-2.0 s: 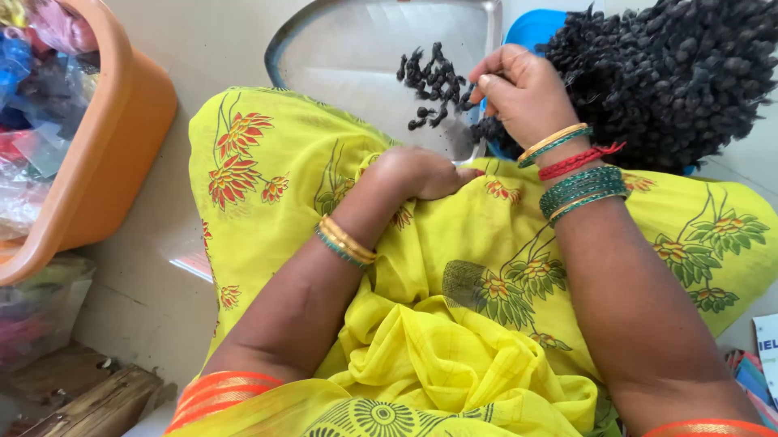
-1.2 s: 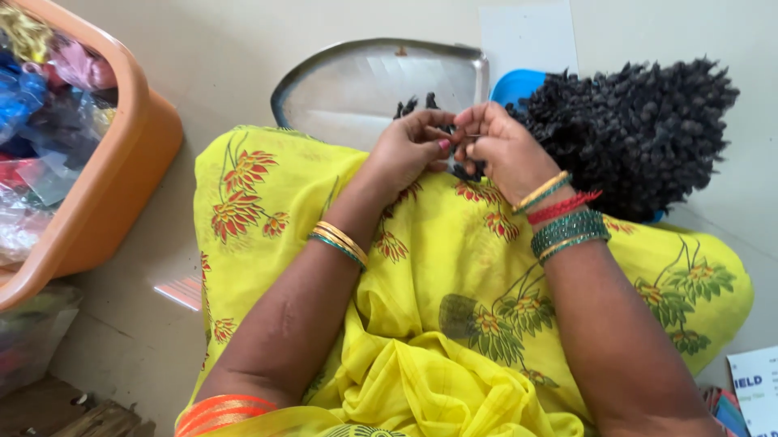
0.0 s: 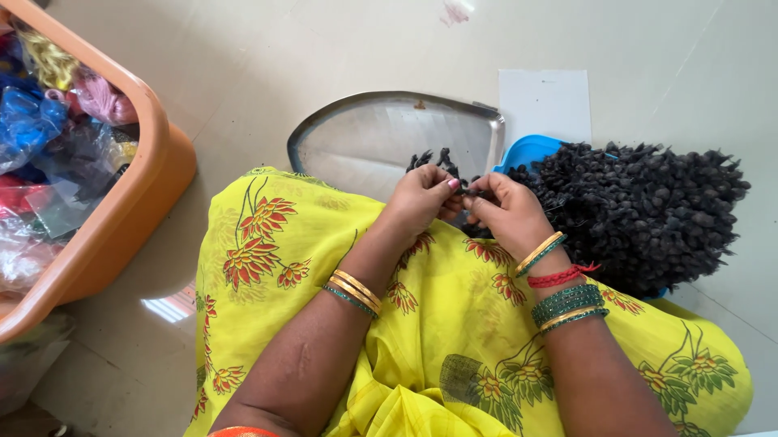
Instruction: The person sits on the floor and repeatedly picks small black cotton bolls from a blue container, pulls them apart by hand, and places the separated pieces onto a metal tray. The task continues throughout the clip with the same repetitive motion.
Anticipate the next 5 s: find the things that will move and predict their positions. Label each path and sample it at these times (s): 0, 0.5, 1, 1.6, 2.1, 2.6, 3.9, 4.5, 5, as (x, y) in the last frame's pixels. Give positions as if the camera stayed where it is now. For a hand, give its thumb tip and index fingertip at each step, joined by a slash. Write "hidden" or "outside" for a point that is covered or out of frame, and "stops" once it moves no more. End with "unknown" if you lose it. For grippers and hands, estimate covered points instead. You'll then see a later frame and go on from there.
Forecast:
small bunch of black cotton bolls: (468, 200) (474, 221) (470, 214) (470, 211) (463, 208) (476, 207) (485, 226) (477, 216) (473, 214)
left hand: (457, 179)/(454, 186) (475, 202)/(474, 200) (468, 210)/(460, 203) (468, 205)/(460, 200) (452, 195)/(445, 190) (464, 179)/(470, 183) (448, 174)/(429, 141) (475, 196)/(470, 193) (465, 203)/(466, 183)
right hand: (468, 200)/(469, 196) (469, 207)/(464, 214) (471, 207)/(479, 212) (475, 209)/(476, 212) (466, 216)/(465, 221) (476, 208)/(469, 187) (481, 203)/(487, 185) (475, 203)/(477, 189) (472, 207)/(470, 192)

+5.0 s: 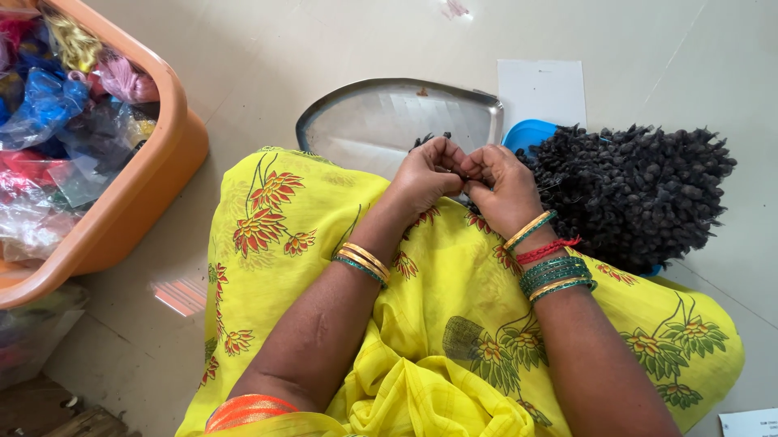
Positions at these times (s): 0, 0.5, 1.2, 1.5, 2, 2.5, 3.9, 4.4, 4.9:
small bunch of black cotton bolls: (469, 192) (472, 191) (469, 185) (468, 180) (488, 200) (474, 186) (471, 192) (482, 202) (475, 190)
left hand: (462, 183)/(463, 163) (461, 179)/(468, 154) (465, 173)/(461, 167) (465, 177)/(452, 168) (439, 155)/(406, 116) (476, 184)/(474, 172) (463, 178)/(461, 174) (431, 155)/(416, 125) (470, 184)/(468, 183)
right hand: (469, 185)/(466, 169) (474, 173)/(475, 172) (472, 173)/(477, 171) (471, 176)/(472, 176) (480, 167)/(473, 171) (466, 187)/(486, 149) (469, 185)/(471, 184) (470, 179)/(470, 179) (468, 190)/(482, 170)

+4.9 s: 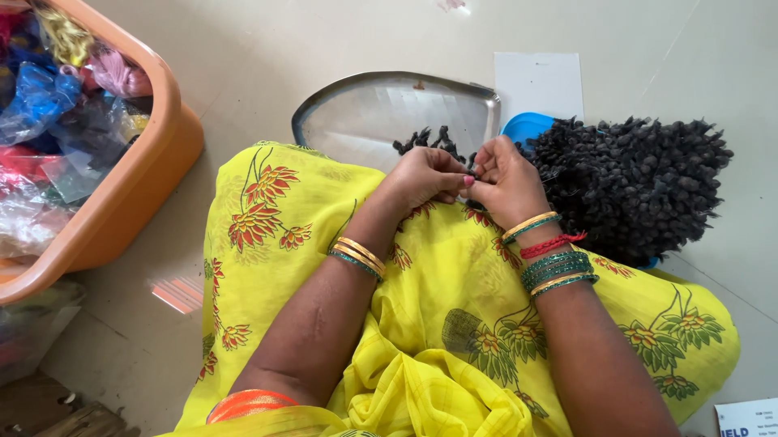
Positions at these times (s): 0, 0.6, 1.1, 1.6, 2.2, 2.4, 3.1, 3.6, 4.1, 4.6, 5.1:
small bunch of black cotton bolls: (473, 185) (475, 194) (472, 180) (464, 175) (475, 176) (472, 176) (466, 169) (462, 171) (471, 170) (464, 185) (471, 181)
black cotton boll piece: hidden hidden hidden (453, 160) (413, 120) stops
left hand: (468, 178)/(466, 178) (469, 178)/(464, 181) (462, 171)/(454, 168) (452, 170)/(445, 169) (468, 176)/(466, 179) (463, 175)/(463, 175) (465, 172)/(456, 169) (454, 163)/(446, 162) (467, 155)/(463, 157) (466, 188)/(455, 194) (461, 163)/(459, 168)
right hand: (466, 184)/(480, 164) (470, 178)/(475, 169) (471, 176)/(469, 186) (464, 184)/(462, 187) (467, 185)/(477, 159) (463, 185)/(476, 159) (473, 172)/(474, 157) (469, 171)/(465, 163) (466, 181)/(476, 148) (465, 196)/(463, 145) (462, 181)/(463, 178)

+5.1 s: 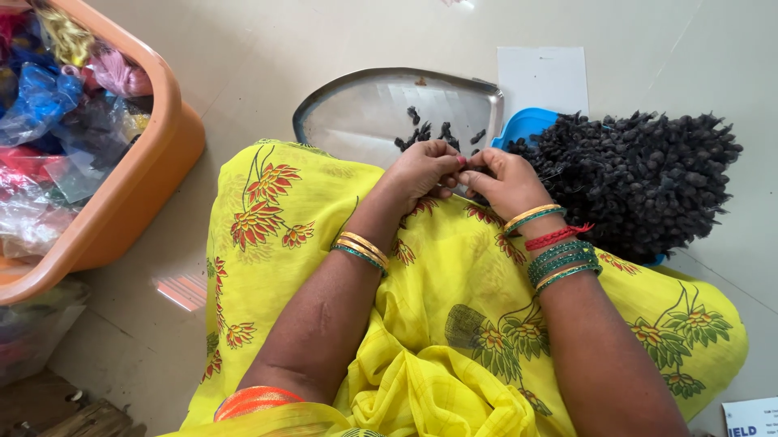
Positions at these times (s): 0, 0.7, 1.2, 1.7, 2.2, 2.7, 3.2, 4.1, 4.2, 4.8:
small bunch of black cotton bolls: (472, 176) (476, 164) (474, 168) (475, 163) (477, 160) (477, 190) (480, 172) (475, 165) stops
left hand: (462, 158)/(460, 163) (475, 164)/(466, 161) (468, 168)/(470, 167) (472, 164)/(473, 159) (473, 166)/(462, 159) (432, 156)/(417, 145) (476, 173)/(479, 167) (470, 168)/(468, 167) (474, 168)/(472, 170) (472, 171)/(468, 164)
right hand: (463, 176)/(464, 173) (469, 173)/(475, 180) (468, 173)/(474, 172) (478, 170)/(483, 169) (481, 169)/(481, 168) (471, 179)/(472, 188) (477, 179)/(483, 150) (475, 173)/(485, 154) (475, 173)/(486, 154) (472, 176)/(477, 173)

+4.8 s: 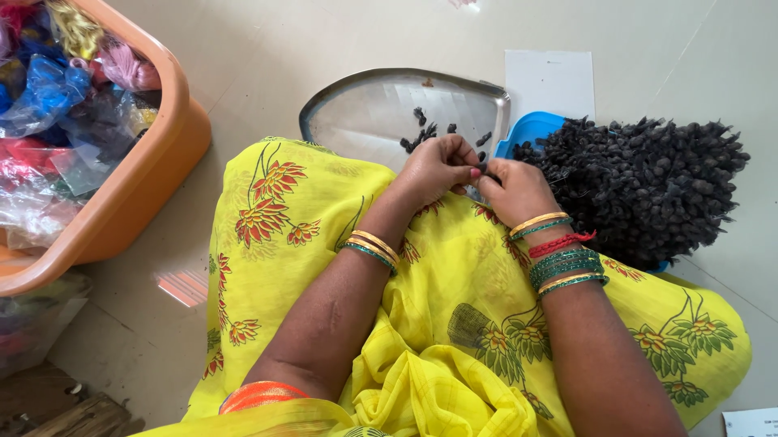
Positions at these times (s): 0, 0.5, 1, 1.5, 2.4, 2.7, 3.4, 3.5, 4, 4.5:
left hand: (478, 172)/(474, 165) (469, 164)/(462, 163) (438, 143)/(427, 139) (482, 168)/(481, 166) (473, 165)/(467, 165) (473, 164)/(463, 165) (437, 156)/(433, 152) (442, 149)/(434, 146) (478, 154)/(483, 155) (480, 156)/(478, 168)
right hand: (478, 178)/(484, 175) (472, 177)/(480, 179) (453, 178)/(464, 184) (482, 176)/(495, 151) (476, 167)/(487, 152) (478, 167)/(483, 151) (467, 179)/(471, 165) (462, 181)/(466, 169) (486, 180)/(498, 147) (484, 178)/(490, 135)

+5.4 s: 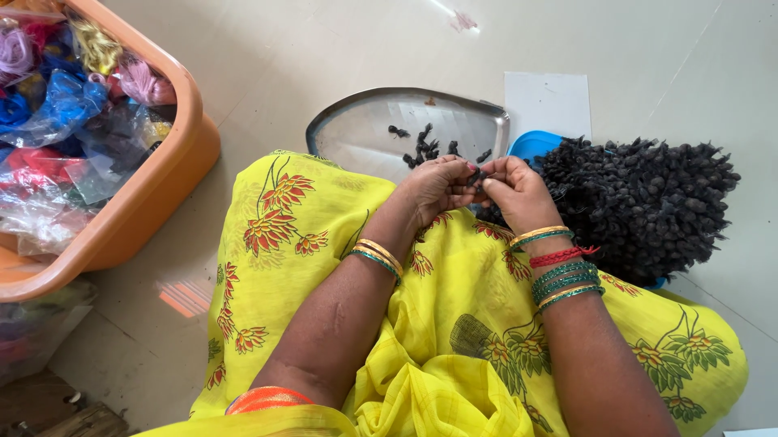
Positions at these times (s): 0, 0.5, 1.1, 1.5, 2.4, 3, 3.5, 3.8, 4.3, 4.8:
black cotton boll piece: hidden hidden (459, 179) (407, 160) (399, 151) stops
left hand: (469, 167)/(471, 169) (475, 173)/(472, 175) (467, 171)/(467, 176) (420, 153)/(421, 161) (471, 159)/(474, 173) (487, 166)/(484, 170) (477, 163)/(476, 147) (472, 157)/(476, 152) (484, 163)/(487, 155) (476, 176)/(481, 159)
right hand: (486, 180)/(483, 172) (480, 181)/(482, 188) (467, 183)/(479, 189) (460, 186)/(470, 189) (473, 177)/(480, 173) (493, 176)/(494, 169) (487, 179)/(488, 171) (478, 175)/(481, 172) (491, 171)/(495, 164) (489, 181)/(491, 178)

